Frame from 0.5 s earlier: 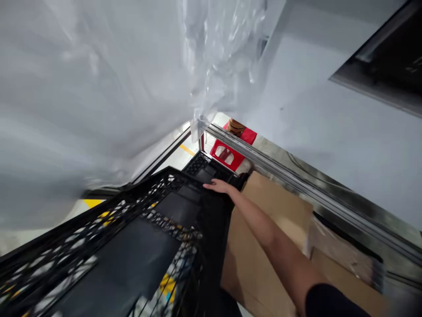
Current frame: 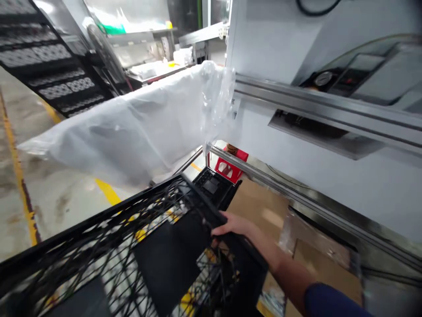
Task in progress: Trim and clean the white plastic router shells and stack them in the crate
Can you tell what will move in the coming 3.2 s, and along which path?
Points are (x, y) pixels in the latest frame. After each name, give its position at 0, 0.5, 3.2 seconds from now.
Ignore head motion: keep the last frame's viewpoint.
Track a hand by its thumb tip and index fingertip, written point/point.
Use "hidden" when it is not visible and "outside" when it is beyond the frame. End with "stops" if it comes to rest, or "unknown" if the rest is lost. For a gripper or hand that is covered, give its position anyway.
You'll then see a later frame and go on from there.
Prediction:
black plastic lattice crate: (145, 260) (270, 295) (268, 244)
right hand: (214, 236)/(207, 224) outside/(382, 298) (206, 235)/(214, 227)

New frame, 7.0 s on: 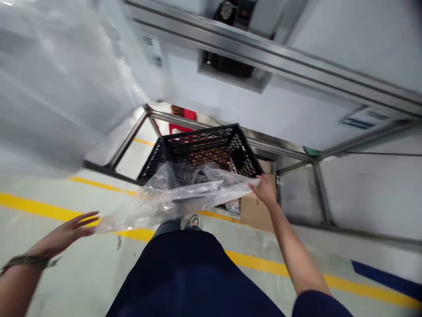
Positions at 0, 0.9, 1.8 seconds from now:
clear plastic bag: (181, 195) (123, 200) (173, 192)
left hand: (104, 223)/(101, 212) (57, 220)/(48, 191) (147, 214)/(137, 220)
right hand: (248, 182)/(252, 177) (99, 170)/(93, 174) (138, 200)/(152, 203)

